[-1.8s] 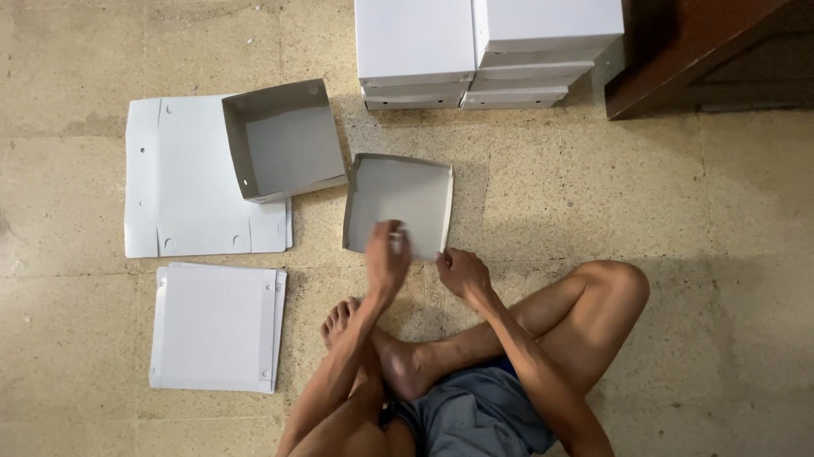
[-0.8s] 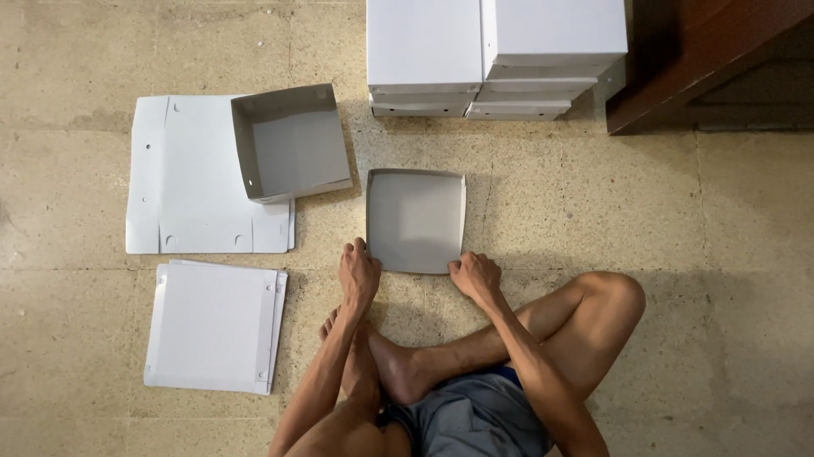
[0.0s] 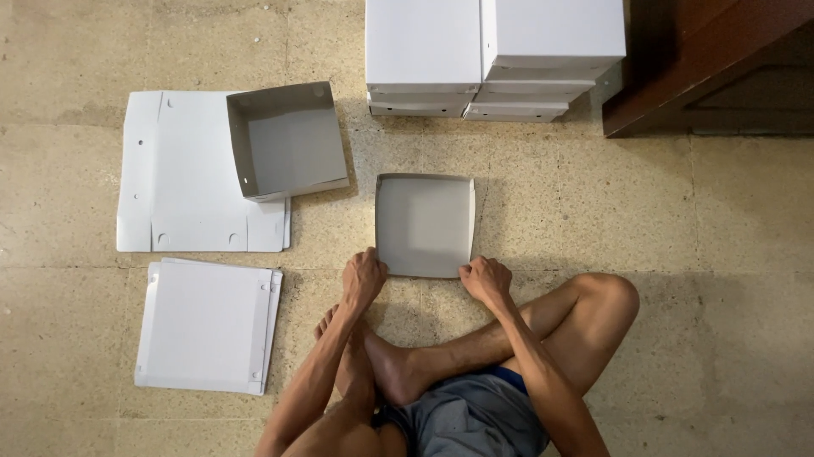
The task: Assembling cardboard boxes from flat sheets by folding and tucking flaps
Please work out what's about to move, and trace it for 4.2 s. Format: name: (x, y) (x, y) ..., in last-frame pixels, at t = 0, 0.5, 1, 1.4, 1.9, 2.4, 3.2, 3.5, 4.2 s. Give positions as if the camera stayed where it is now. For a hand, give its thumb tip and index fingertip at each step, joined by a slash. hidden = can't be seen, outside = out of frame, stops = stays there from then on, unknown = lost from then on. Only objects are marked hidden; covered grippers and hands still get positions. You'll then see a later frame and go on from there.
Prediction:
left hand: (377, 265)/(374, 265) (377, 264)/(374, 266) (379, 258)/(370, 271) (384, 277)/(372, 252) (381, 270)/(379, 261) (380, 266)/(380, 261) (399, 191)/(378, 176) (390, 181)/(392, 168) (384, 188)/(397, 188)
right hand: (466, 272)/(476, 280) (466, 270)/(475, 280) (468, 265)/(485, 287) (454, 275)/(472, 266) (453, 272)/(475, 275) (455, 272)/(474, 276) (473, 196)/(498, 185) (464, 186)/(468, 177) (475, 195)/(463, 193)

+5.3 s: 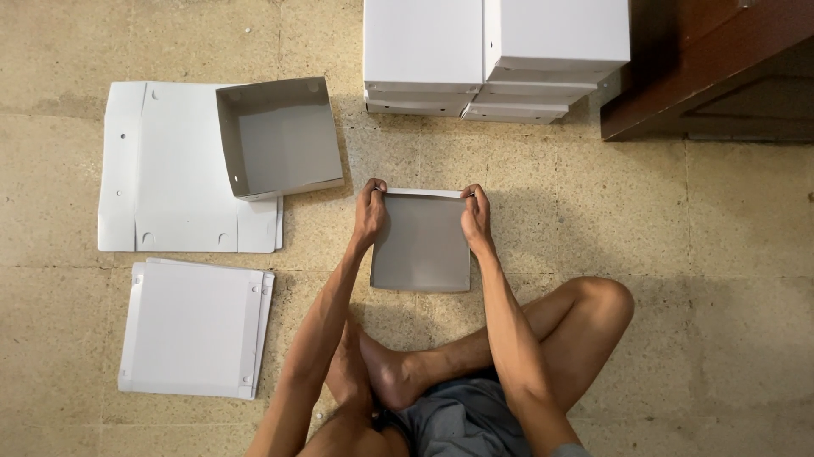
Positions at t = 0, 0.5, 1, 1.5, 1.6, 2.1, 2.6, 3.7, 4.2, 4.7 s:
shallow white cardboard box lid: (421, 240) (429, 244) (428, 251) (442, 269) (455, 264) (465, 270) (495, 265) (452, 239) (398, 229) (399, 230)
deep cardboard box base with grey interior: (281, 138) (281, 138) (281, 138) (281, 138) (281, 138) (310, 159) (398, 234) (375, 221) hidden hidden
left hand: (377, 192)/(388, 191) (388, 192)/(392, 185) (408, 201)/(404, 190) (402, 201)/(397, 173) (374, 179)/(363, 151) (359, 205)/(369, 200) (444, 277)/(452, 273) (382, 245)/(393, 236) (361, 251)/(347, 238) (358, 249)/(347, 234)
right hand: (469, 203)/(461, 201) (501, 193)/(484, 173) (460, 264)/(407, 253) (448, 281)/(406, 264) (461, 281)/(417, 263) (480, 285)/(456, 276) (522, 277)/(492, 280) (496, 249)/(492, 246) (440, 227)/(448, 217) (446, 236)/(449, 226)

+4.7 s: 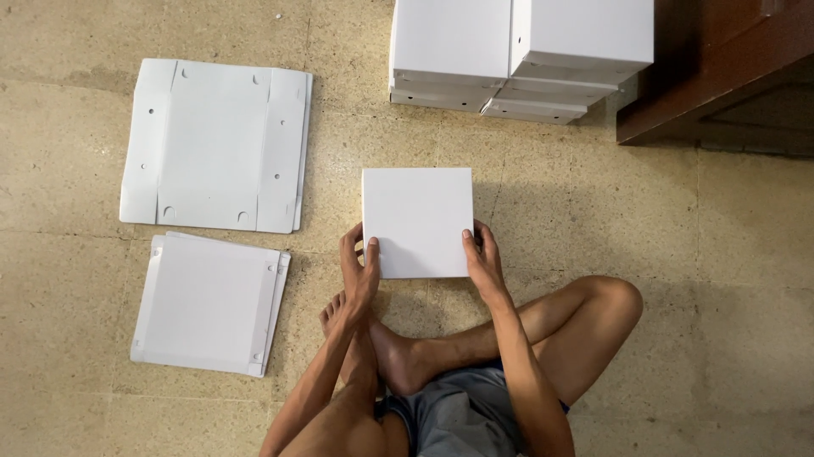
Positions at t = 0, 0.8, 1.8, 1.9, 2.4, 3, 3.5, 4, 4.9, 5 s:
shallow white cardboard box lid: (417, 222) (415, 220) (413, 234) (408, 241) (405, 246) (406, 256) (410, 275) (413, 272) (428, 252) (432, 252)
left hand: (376, 239)/(365, 224) (373, 234)/(361, 219) (376, 164)/(388, 176) (381, 166)/(391, 179) (382, 173)/(386, 189) (392, 191)/(389, 195) (369, 209)/(384, 218) (395, 197)/(408, 205) (395, 215)/(381, 185) (414, 248)/(410, 212)
right hand: (464, 230)/(466, 221) (461, 228)/(466, 217) (455, 182)/(453, 194) (451, 182)/(450, 196) (446, 184)/(449, 206) (466, 197)/(461, 219) (461, 258)/(460, 264) (469, 239)/(468, 248) (474, 234)/(501, 211) (448, 254)/(476, 226)

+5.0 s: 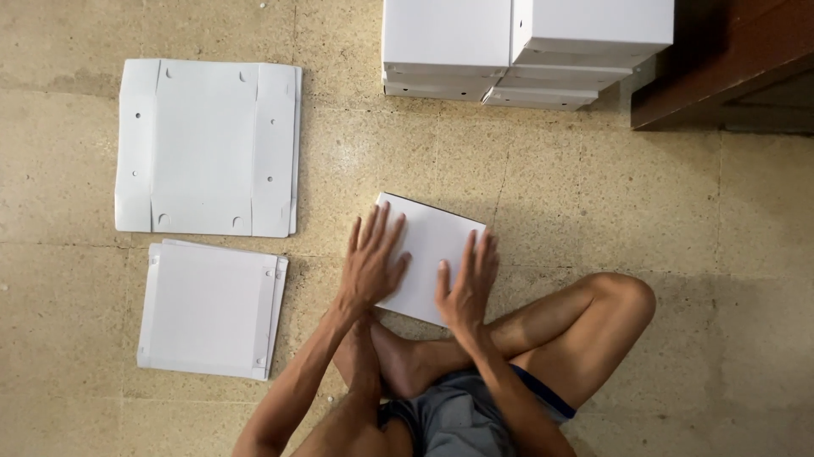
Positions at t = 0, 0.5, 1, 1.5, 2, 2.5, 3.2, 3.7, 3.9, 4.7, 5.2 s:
shallow white cardboard box lid: (426, 259) (428, 202) (428, 197) (428, 203) (428, 216) (432, 169) outside outside outside outside outside
left hand: (408, 253)/(403, 216) (418, 200)/(408, 167) (390, 173)/(383, 139) (354, 218)/(351, 209) (381, 240)/(367, 235) (378, 210)/(361, 199) (366, 53)/(354, 51) (373, 31)/(363, 33) (376, 30)/(367, 33) (382, 26)/(373, 31) (358, 29)/(359, 34)
right hand: (443, 260)/(472, 229) (445, 200)/(460, 167) (466, 180)/(481, 145) (483, 226)/(494, 209) (482, 259)/(478, 243) (489, 225)/(491, 208) (486, 64)/(488, 64) (487, 49)/(487, 55) (491, 48)/(487, 59) (498, 43)/(495, 66) (495, 71)/(496, 87)

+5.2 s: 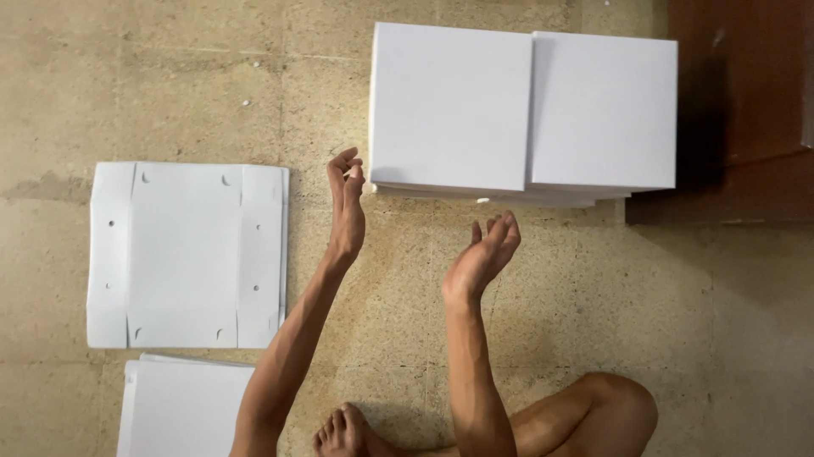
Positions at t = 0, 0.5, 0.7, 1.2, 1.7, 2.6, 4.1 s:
flat die-cut cardboard sheet with holes: (187, 254) (187, 254) (187, 254) (187, 254) (184, 234) (91, 258) (196, 231)
left hand: (357, 163)/(357, 150) (269, 252)/(241, 239) (269, 256)/(237, 238) (273, 255)/(244, 235) (294, 260)/(240, 227) (116, 302)/(123, 288) (295, 250)/(277, 240)
right hand: (508, 209)/(506, 211) (299, 205)/(310, 187) (256, 196)/(268, 149) (264, 182)/(275, 146) (259, 160)/(269, 164) (236, 251)/(241, 207) (295, 192)/(292, 193)

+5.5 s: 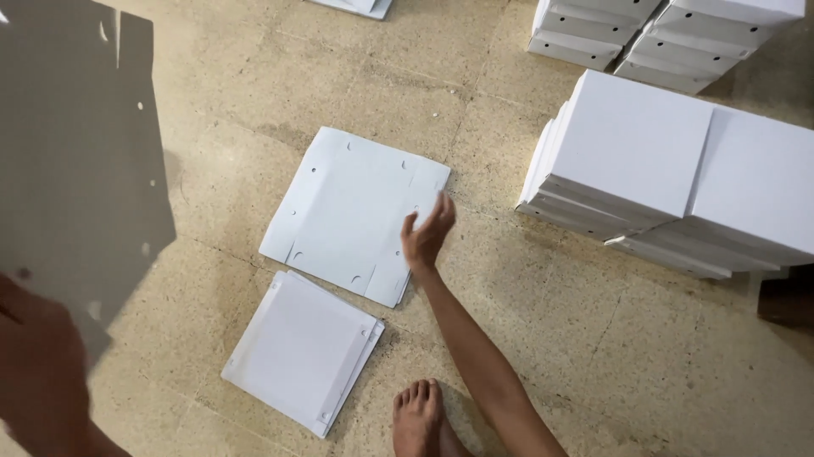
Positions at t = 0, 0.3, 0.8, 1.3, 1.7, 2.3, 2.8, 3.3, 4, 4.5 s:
flat die-cut cardboard sheet with holes: (70, 171) (194, 197) (414, 317) (522, 412) (522, 387) (570, 371) (548, 364) (524, 342) (527, 328) (524, 327)
left hand: outside/(16, 299) (133, 327)/(143, 325) (295, 339)/(307, 347) (470, 381)/(468, 343) (459, 346)/(461, 325) (481, 303)/(474, 281) (562, 443)/(544, 387) (568, 418)/(557, 407) (550, 385)/(536, 398) (557, 398)/(540, 405)
right hand: (417, 211)/(440, 190) (364, 265)/(378, 228) (562, 301)/(512, 282) (575, 417)/(588, 418) (591, 426)/(595, 419) (593, 436)/(585, 434) (508, 437)/(502, 417) (498, 425)/(494, 411) (578, 419)/(567, 415) (582, 400)/(583, 393)

